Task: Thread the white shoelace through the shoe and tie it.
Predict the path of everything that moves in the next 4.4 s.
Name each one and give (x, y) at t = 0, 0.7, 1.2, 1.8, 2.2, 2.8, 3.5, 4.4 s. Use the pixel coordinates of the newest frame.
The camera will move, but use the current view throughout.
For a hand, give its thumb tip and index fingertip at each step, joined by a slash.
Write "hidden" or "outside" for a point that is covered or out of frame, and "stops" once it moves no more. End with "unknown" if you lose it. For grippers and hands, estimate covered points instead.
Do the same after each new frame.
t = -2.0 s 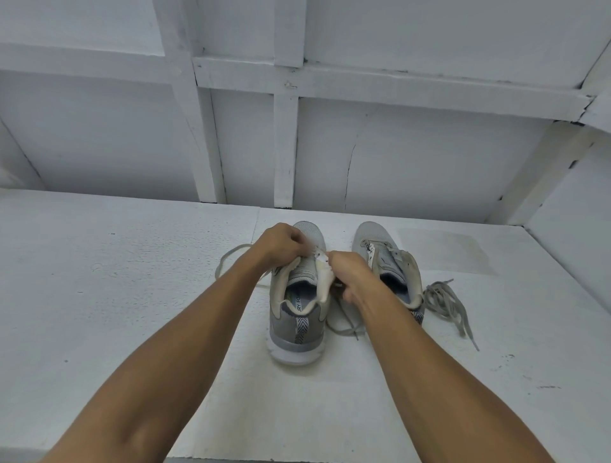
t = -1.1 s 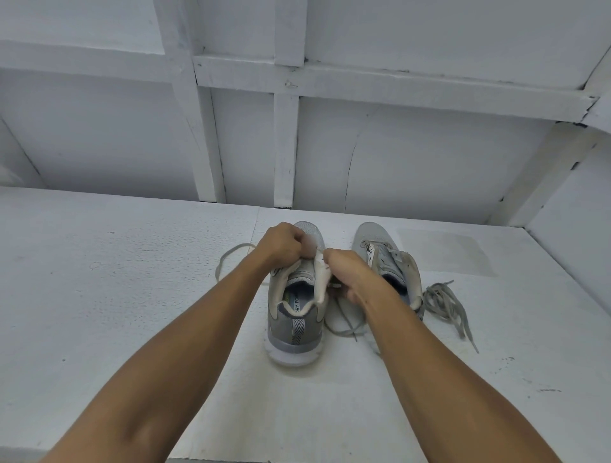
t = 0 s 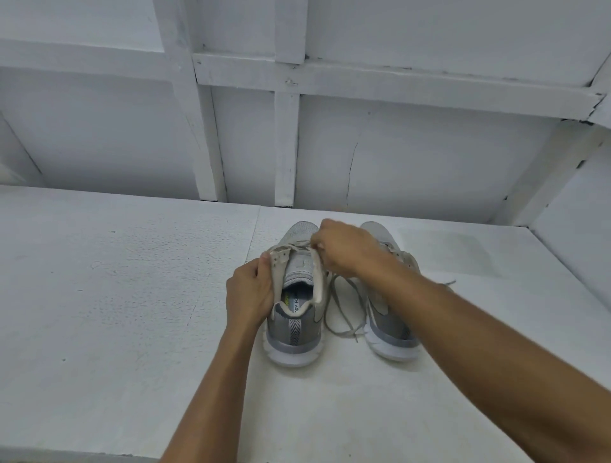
off-white shoelace: (313, 247) (318, 247) (330, 269) (335, 202) (328, 235) (325, 255) (294, 249) (288, 249)
left hand: (263, 249)/(263, 285) (263, 251)/(266, 283) (327, 254)/(317, 252) (350, 171)/(362, 182) (356, 221)/(355, 224) (304, 245)/(289, 256) (277, 250)/(287, 256) (276, 248)/(285, 256)
right hand: (322, 248)/(313, 241) (330, 240)/(328, 243) (335, 265)/(329, 270) (341, 213)/(343, 216) (389, 193)/(378, 192) (328, 177)/(328, 178) (294, 247)/(291, 235) (288, 248)/(293, 233)

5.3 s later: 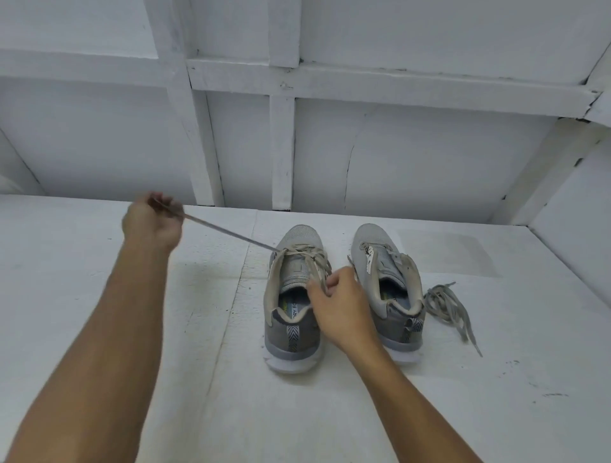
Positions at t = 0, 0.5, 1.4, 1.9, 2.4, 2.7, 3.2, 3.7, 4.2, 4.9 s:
off-white shoelace: (258, 243) (260, 239) (271, 248) (305, 253) (306, 253) (306, 254) (309, 255) (312, 257) (312, 255) (324, 251)
left hand: (167, 195)/(162, 192) (192, 207)/(196, 211) (238, 233)/(236, 223) (303, 244)/(305, 244) (309, 252)/(305, 249) (309, 250)/(306, 248) (310, 253)/(312, 253) (311, 256)/(313, 254) (318, 256)/(311, 250) (280, 257)/(283, 256)
right hand: (311, 277)/(325, 284) (312, 279)/(324, 289) (309, 277)/(323, 285) (318, 250)/(318, 269) (330, 267)/(320, 272) (330, 268)/(321, 271) (331, 267)/(321, 271) (332, 263)/(319, 252) (324, 261)/(316, 258) (334, 201)/(322, 198)

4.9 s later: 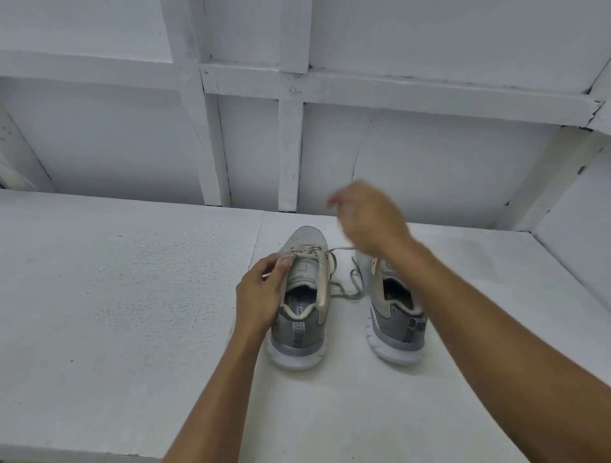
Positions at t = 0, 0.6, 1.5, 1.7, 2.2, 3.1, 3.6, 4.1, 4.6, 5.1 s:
off-white shoelace: (330, 251) (344, 228) (331, 249) (331, 233) (333, 241) (326, 258) (302, 252) (299, 251) stops
left hand: (287, 256)/(290, 255) (288, 255)/(289, 257) (335, 209)/(333, 197) (343, 172)/(343, 158) (369, 207)/(372, 184) (297, 251)/(294, 247) (274, 257)/(276, 278) (267, 259)/(273, 277) stops
right hand: (341, 203)/(329, 200) (384, 181)/(378, 183) (355, 234)/(349, 243) (342, 259)/(355, 257) (373, 201)/(365, 196) (316, 218)/(314, 228) (303, 241)/(300, 248) (304, 247)/(296, 251) stops

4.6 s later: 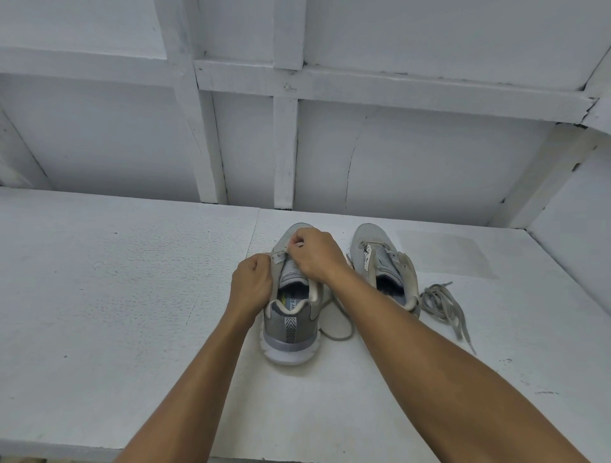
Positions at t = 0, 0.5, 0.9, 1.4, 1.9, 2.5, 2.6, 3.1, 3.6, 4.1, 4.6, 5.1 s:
off-white shoelace: (290, 249) (290, 249) (290, 249) (288, 251) (286, 252) (279, 253) (271, 246) (273, 253) (270, 254) (304, 248) stops
left hand: (261, 256)/(267, 272) (261, 256)/(268, 273) (261, 257)/(266, 273) (265, 256)/(273, 274) (272, 245)/(276, 249) (272, 256)/(272, 265) (246, 232)/(246, 242) (271, 252)/(267, 263) (265, 224)/(275, 222) (303, 243)/(307, 238) (304, 249)/(309, 240) (303, 252)/(311, 242)
right hand: (297, 244)/(290, 250) (296, 245)/(289, 251) (294, 246)/(289, 251) (291, 251)/(287, 258) (289, 248)/(287, 247) (311, 281)/(320, 287) (312, 282)/(321, 287) (312, 282)/(322, 288) (310, 253)/(314, 262) (334, 259)/(331, 279) (337, 265)/(329, 282) (336, 264)/(330, 282)

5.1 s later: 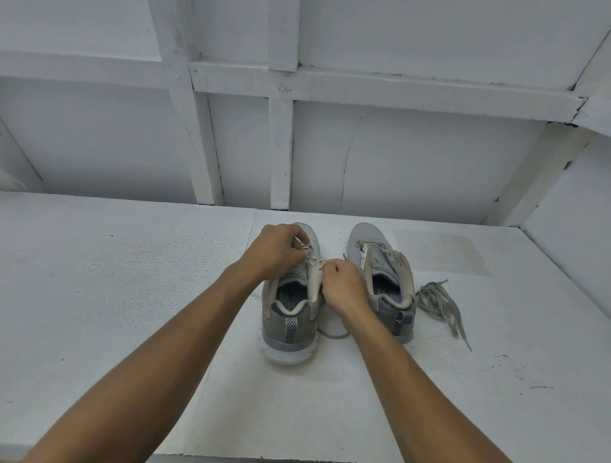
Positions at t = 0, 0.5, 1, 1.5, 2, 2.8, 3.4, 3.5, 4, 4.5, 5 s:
off-white shoelace: (305, 248) (306, 249) (311, 253) (313, 253) (320, 251) (324, 246) (320, 231) (322, 231) (345, 260) (326, 265) (281, 252)
left hand: (299, 252)/(307, 242) (301, 252)/(309, 242) (309, 252)/(314, 246) (284, 256)/(277, 261) (279, 254)/(275, 260) (317, 236)/(324, 231) (339, 195)/(349, 170) (349, 191)/(359, 166) (342, 279)/(344, 252) (283, 253)/(283, 253) (260, 254)/(274, 254)
right hand: (333, 263)/(327, 281) (332, 265)/(327, 282) (323, 257)/(315, 253) (320, 251)/(312, 255) (324, 234)/(314, 228) (333, 235)/(333, 243) (330, 214)/(333, 213) (338, 209)/(334, 225) (379, 189)/(372, 197) (318, 212)/(309, 219) (287, 251)/(280, 251)

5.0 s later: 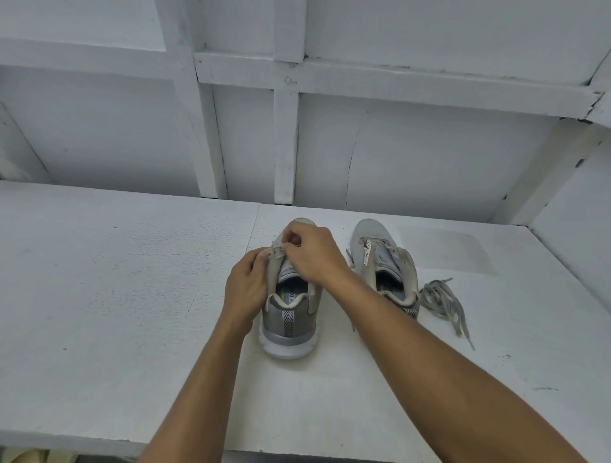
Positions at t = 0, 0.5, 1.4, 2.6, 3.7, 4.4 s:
off-white shoelace: (284, 246) (284, 250) (281, 250) (277, 248) (267, 260) (300, 246)
left hand: (262, 249)/(276, 249) (260, 252)/(277, 249) (257, 254)/(271, 266) (259, 240)/(268, 246) (265, 249)/(272, 243) (296, 234)/(305, 238)
right hand: (290, 245)/(283, 246) (291, 249)/(286, 252) (287, 246)/(282, 250) (284, 248)/(279, 245) (309, 276)/(322, 279) (320, 246)/(321, 270)

